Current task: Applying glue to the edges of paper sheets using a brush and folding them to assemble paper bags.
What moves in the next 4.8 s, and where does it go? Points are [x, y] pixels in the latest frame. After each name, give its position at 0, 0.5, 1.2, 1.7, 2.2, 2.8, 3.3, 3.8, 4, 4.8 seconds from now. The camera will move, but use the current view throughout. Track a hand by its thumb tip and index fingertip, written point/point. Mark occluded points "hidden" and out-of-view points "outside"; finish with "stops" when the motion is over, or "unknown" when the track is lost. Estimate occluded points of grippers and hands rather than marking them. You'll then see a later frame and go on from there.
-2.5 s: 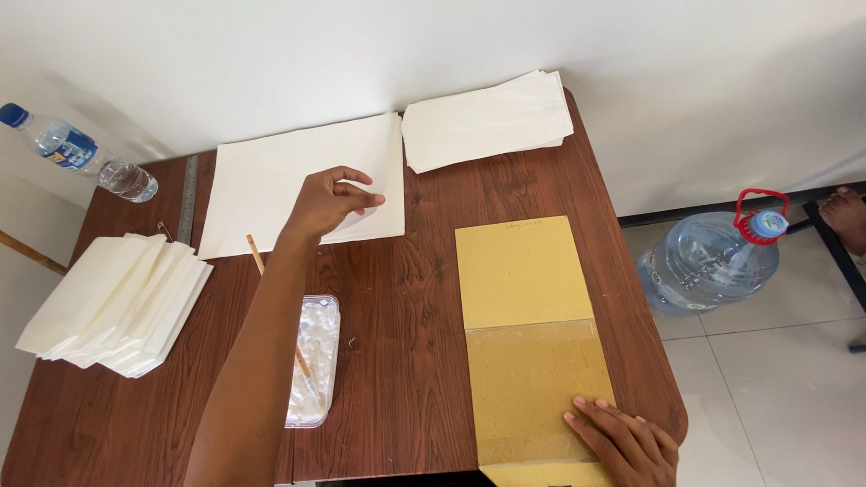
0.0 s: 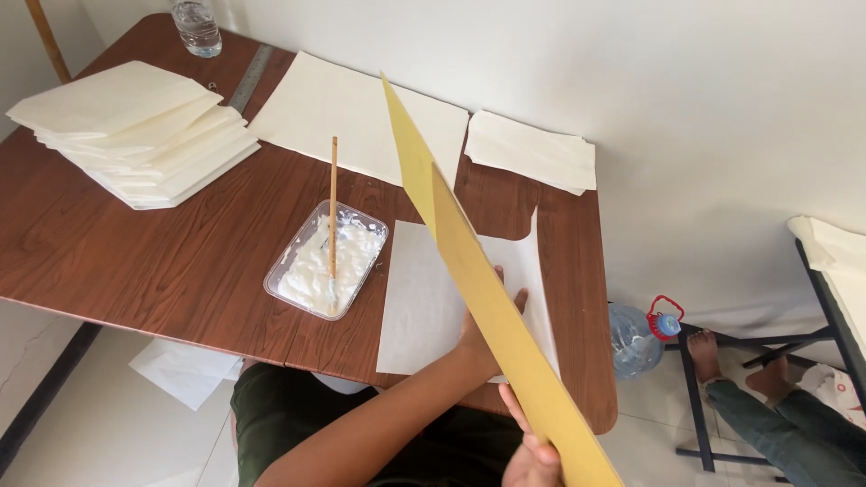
yellow cardboard template: hidden [567, 295] [537, 278] [531, 273] [527, 268] [523, 267] [524, 260] [514, 273] [501, 275] [505, 274]
white paper sheet: [457, 300] [482, 310] [471, 319] [467, 310] [466, 310] [459, 320] [463, 315] [485, 319] [480, 318] [476, 321]
left hand: [534, 361]/[520, 295] [528, 359]/[504, 281] [464, 319]/[459, 276] [463, 320]/[454, 266] [464, 324]/[457, 267] [506, 354]/[502, 317] [496, 317]/[493, 322] [475, 360]/[464, 282] [471, 376]/[450, 281] [466, 376]/[447, 284]

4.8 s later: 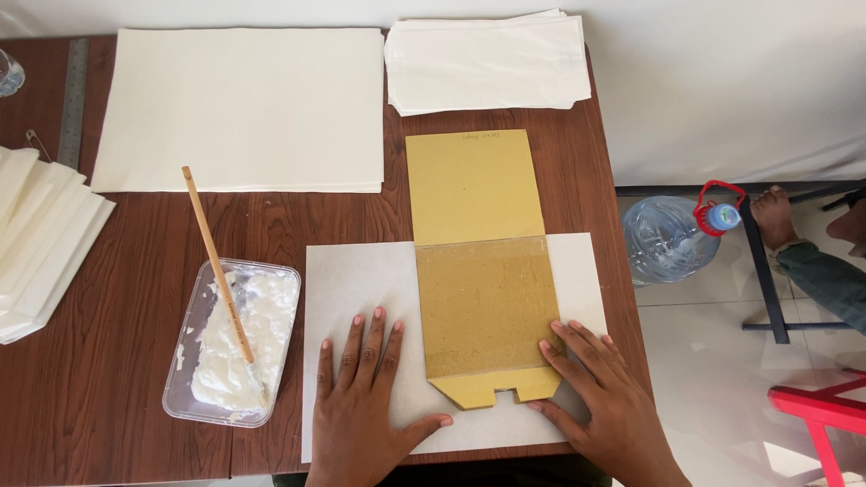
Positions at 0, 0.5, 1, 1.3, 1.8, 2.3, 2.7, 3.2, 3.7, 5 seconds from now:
yellow cardboard template: [482, 265] [492, 260] [490, 261] [493, 262] stops
left hand: [454, 418]/[398, 321] [452, 414]/[398, 321] [450, 410]/[398, 322] [450, 410]/[398, 322] [450, 413]/[399, 321] [450, 412]/[399, 321] [448, 412]/[399, 321] [449, 410]/[398, 321] [450, 412]/[399, 321] [375, 431]/[332, 439]
right hand: [535, 403]/[544, 345] [536, 398]/[548, 340] [547, 396]/[535, 368] [544, 397]/[535, 371] [543, 399]/[535, 372] [545, 398]/[541, 369] [547, 396]/[548, 371] [555, 393]/[554, 367] [553, 396]/[553, 369] [551, 393]/[550, 377]

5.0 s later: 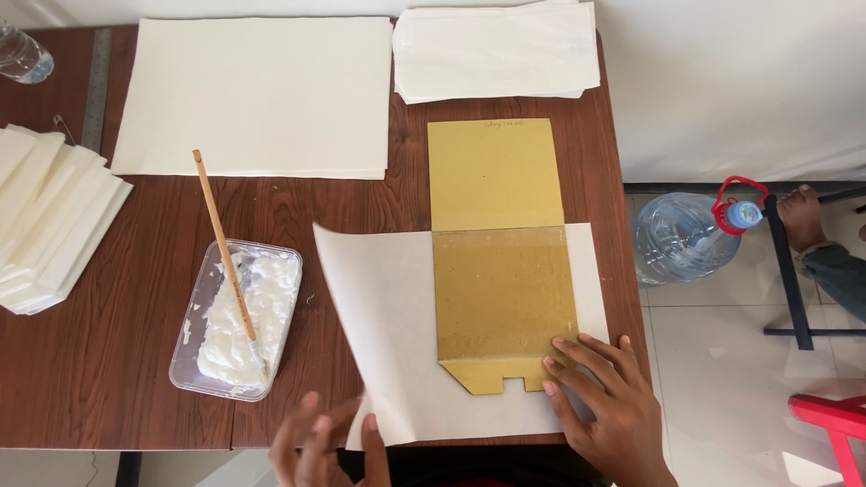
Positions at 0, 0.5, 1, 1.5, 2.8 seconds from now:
yellow cardboard template: [501, 253] [501, 219] [504, 221] stops
white paper sheet: [453, 335] [514, 331] [502, 338] [520, 335] [522, 333]
left hand: [371, 413]/[325, 416] [596, 447]/[619, 428] [454, 367]/[458, 306] [510, 404]/[503, 306] [510, 439]/[515, 321]
right hand: [549, 384]/[548, 368] [575, 381]/[568, 367] [603, 375]/[587, 352] [582, 399]/[593, 348] [585, 388]/[587, 349]

